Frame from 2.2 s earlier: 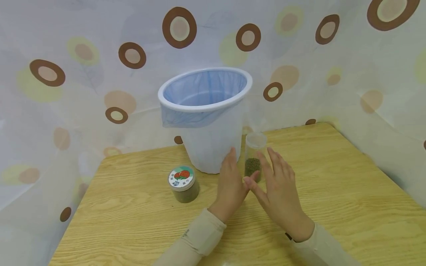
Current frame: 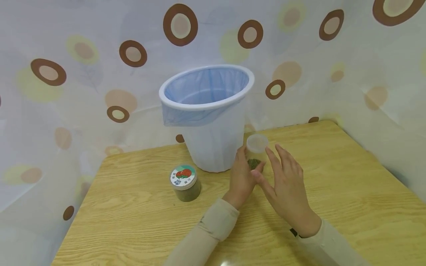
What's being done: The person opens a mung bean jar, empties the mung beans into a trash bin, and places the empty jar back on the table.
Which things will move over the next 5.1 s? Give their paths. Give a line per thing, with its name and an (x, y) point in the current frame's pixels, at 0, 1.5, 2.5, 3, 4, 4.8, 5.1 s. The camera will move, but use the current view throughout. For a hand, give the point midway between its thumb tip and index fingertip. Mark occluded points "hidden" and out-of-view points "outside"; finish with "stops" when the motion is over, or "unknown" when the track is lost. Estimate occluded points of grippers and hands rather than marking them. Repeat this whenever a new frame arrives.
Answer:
tall clear mung bean jar: (254, 159) (233, 176) (233, 180) (234, 180) (236, 182) (232, 180) (232, 179)
translucent round jar lid: (258, 143) (244, 160) (247, 166) (248, 166) (251, 170) (245, 167) (247, 166)
left hand: (259, 154) (239, 171) (242, 174) (244, 176) (246, 179) (241, 175) (242, 174)
right hand: (263, 160) (243, 157) (246, 165) (247, 166) (249, 169) (250, 156) (248, 154)

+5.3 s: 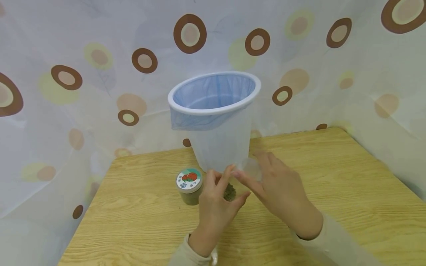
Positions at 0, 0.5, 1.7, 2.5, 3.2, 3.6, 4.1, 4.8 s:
tall clear mung bean jar: (236, 183) (237, 183) (235, 183) (235, 183) (237, 184) (235, 182) (231, 180) (228, 177)
translucent round jar lid: (250, 169) (252, 171) (250, 170) (252, 171) (255, 172) (254, 170) (257, 164) (264, 156)
left hand: (246, 179) (247, 180) (245, 178) (246, 179) (247, 180) (246, 179) (242, 176) (237, 173)
right hand: (249, 163) (248, 166) (249, 157) (249, 167) (251, 171) (251, 168) (256, 161) (261, 155)

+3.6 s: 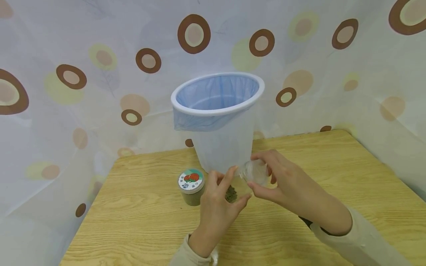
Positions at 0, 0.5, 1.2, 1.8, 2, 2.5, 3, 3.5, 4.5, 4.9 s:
tall clear mung bean jar: (238, 184) (234, 182) (230, 179) (229, 179) stops
translucent round jar lid: (256, 172) (257, 165) (263, 157) (264, 162) (264, 164) (266, 169) (264, 176) (261, 179) (263, 181) (265, 184)
left hand: (249, 180) (244, 178) (239, 174) (238, 174) stops
right hand: (254, 170) (259, 163) (264, 157) (267, 161) (267, 162) (269, 166) (265, 173) (263, 177) (269, 181) (271, 184)

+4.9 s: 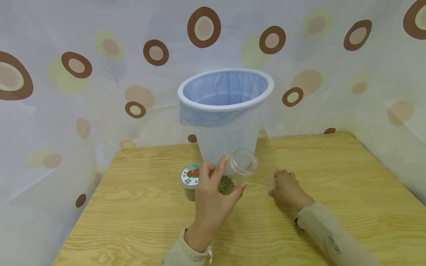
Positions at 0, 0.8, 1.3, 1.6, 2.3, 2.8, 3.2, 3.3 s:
right hand: (274, 183) (276, 170) (286, 130) (288, 103) (271, 72) (271, 78) stops

